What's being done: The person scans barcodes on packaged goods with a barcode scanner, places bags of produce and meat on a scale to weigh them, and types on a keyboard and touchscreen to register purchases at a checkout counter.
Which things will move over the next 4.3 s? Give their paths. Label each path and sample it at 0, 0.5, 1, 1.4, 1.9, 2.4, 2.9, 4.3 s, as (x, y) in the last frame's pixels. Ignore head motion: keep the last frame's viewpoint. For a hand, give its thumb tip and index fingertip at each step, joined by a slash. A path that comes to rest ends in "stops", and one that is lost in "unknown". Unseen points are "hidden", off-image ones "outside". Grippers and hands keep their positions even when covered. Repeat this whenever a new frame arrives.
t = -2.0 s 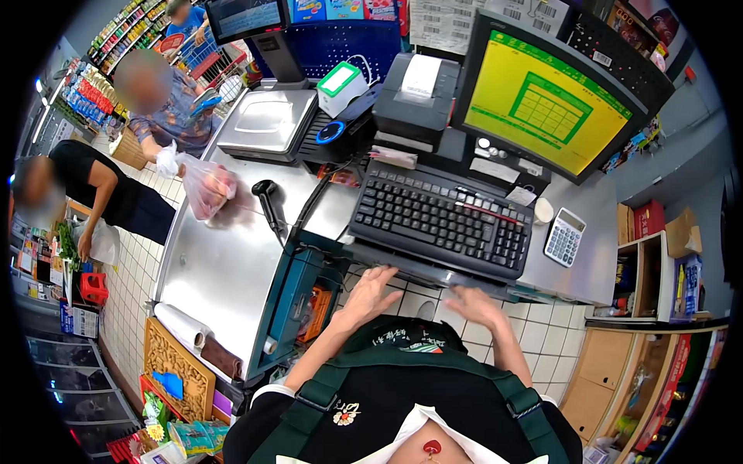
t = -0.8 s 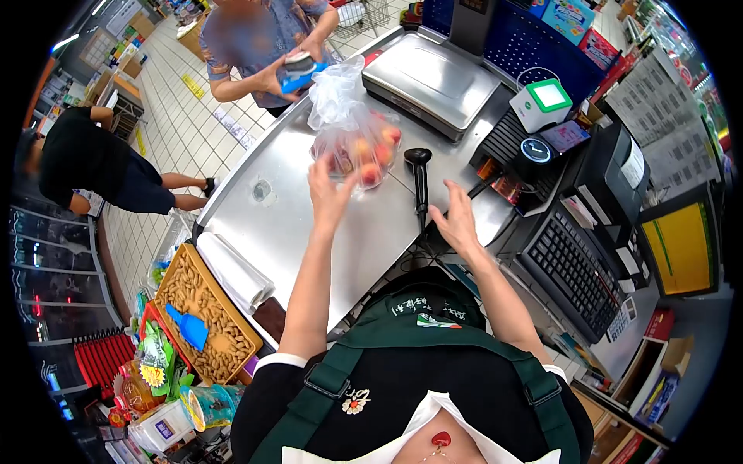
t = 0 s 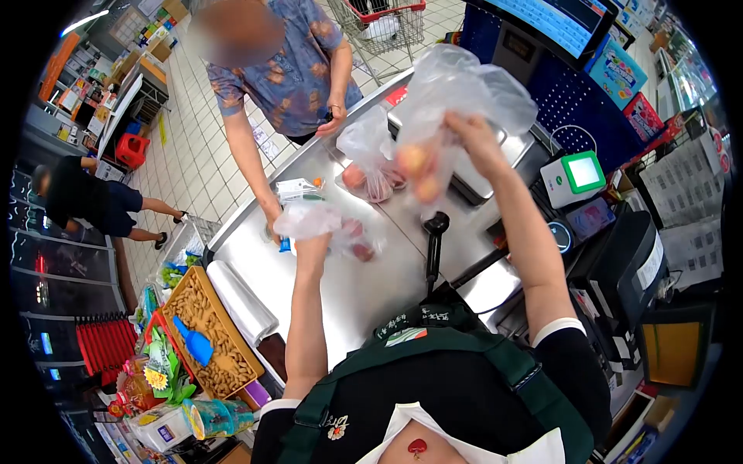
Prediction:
plastic bag of yellow-red peaches: (430, 151) (473, 126) (474, 122) (474, 122) (465, 124) (448, 135) (384, 279) (329, 305)
plastic bag of dark purple fruit: (344, 235) (352, 257) (354, 258) (352, 260) (342, 257) (349, 226) (339, 231) (373, 215)
left hand: (332, 218)/(331, 211) (372, 252)/(356, 240) (372, 260)/(362, 238) (374, 259)/(367, 246) (344, 255)/(338, 249) (329, 226)/(318, 218) (372, 282)/(361, 260) (313, 301)/(306, 293)
right hand: (445, 113)/(439, 126) (466, 99)/(469, 111) (516, 66)/(513, 55) (491, 1)/outside (482, 102)/(480, 64) (462, 97)/(463, 105) (386, 277)/(370, 262) (395, 170)/(395, 156)

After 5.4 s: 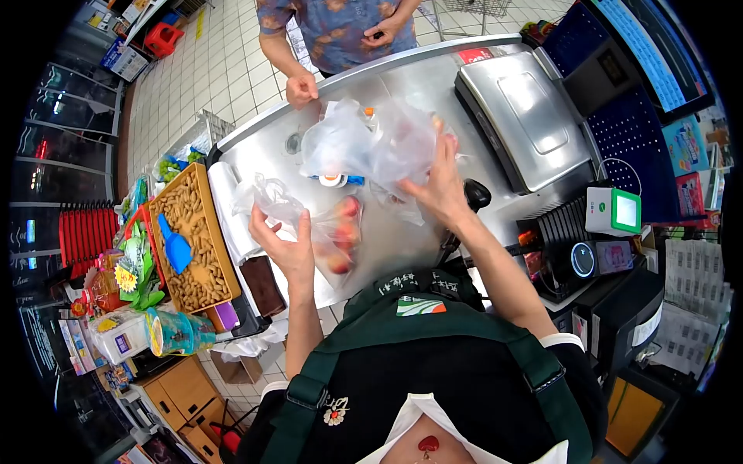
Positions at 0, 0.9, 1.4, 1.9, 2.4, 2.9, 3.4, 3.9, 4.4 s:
plastic bag of yellow-red peaches: (331, 232) (322, 237) (336, 235) (344, 235) (342, 231) (338, 235) (278, 274) (249, 255) (269, 235)
plastic bag of red fruit: (418, 142) (520, 101) (557, 97) (567, 102) (567, 102) (548, 104) (380, 59) (265, 183) (271, 177)
plastic bag of dark purple fruit: (392, 189) (392, 189) (392, 189) (392, 189) (392, 189) (392, 189) (392, 189) (392, 189) (401, 174)
left hand: (306, 214)/(258, 200) (275, 218)/(241, 206) (281, 211)/(249, 195) (293, 206)/(257, 189) (288, 210)/(249, 197) (292, 207)/(268, 192) (257, 230)/(255, 227) (228, 191)/(231, 175) (232, 165)/(232, 153)
right hand: (399, 180)/(419, 129) (585, 28)/(582, 41) (632, 58)/(616, 54) (611, 25)/(611, 18) (632, 34)/(643, 24) (545, 75)/(550, 67) outside (233, 165)/(236, 163) (435, 183)/(409, 143)

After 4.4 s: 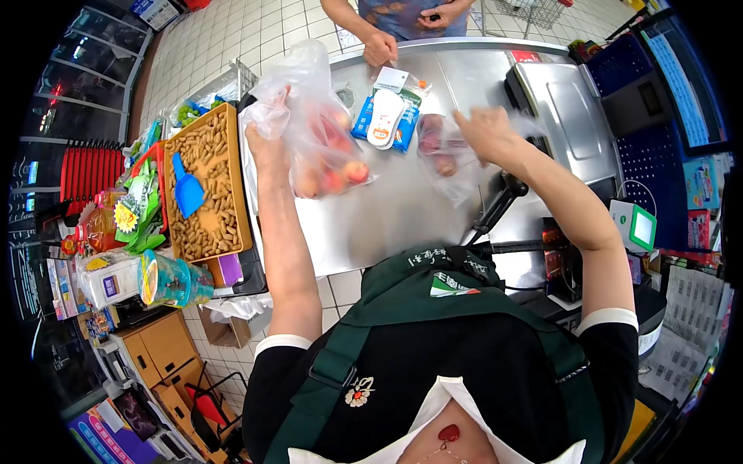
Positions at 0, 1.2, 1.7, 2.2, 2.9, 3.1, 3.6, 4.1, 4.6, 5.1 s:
plastic bag of dark purple fruit: (447, 148) (592, 113) (602, 120) (593, 112) (436, 176) (396, 194) (391, 199) stops
black handheld barcode scanner: (507, 195) (507, 195) (507, 195) (507, 195) (507, 195) (507, 195) (507, 195) (446, 151) (470, 150) (463, 148)
white oval container with orange label: (384, 118) (384, 118) (384, 118) (384, 118) (384, 118) (384, 118) (388, 116) (407, 130) (435, 152) (435, 152)
blue and green packet: (391, 119) (391, 119) (391, 119) (391, 119) (391, 119) (391, 119) (391, 119) (391, 119) (393, 116) (403, 94)
right hand: (481, 163)/(462, 120) (595, 128)/(613, 101) (660, 60)/(670, 47) (600, 129)/(611, 108) (456, 148)/(450, 149) (371, 184)/(369, 180) (510, 199)/(527, 198) (455, 172)/(457, 155) (482, 176)/(481, 162) (455, 164)/(457, 156)

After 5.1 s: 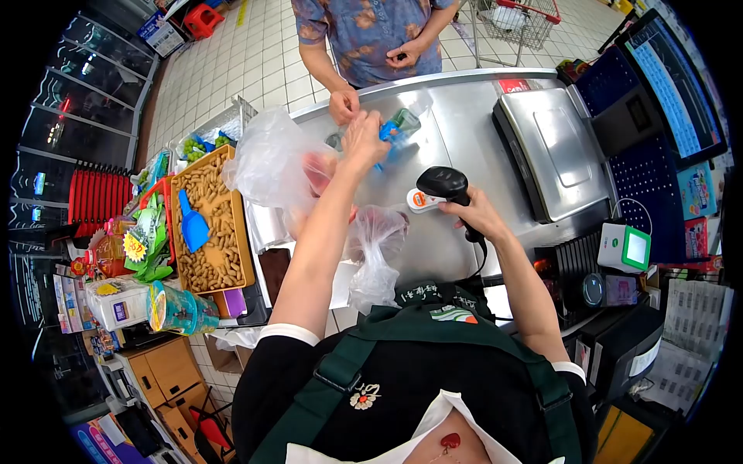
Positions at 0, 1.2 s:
black handheld barcode scanner: (448, 189) (494, 173)
white oval container with orange label: (424, 200) (446, 191)
blue and green packet: (392, 136) (396, 162)
left hand: (391, 150)/(381, 125) (431, 211)/(437, 173)
right hand: (441, 205)/(444, 195) (481, 186)/(485, 188)

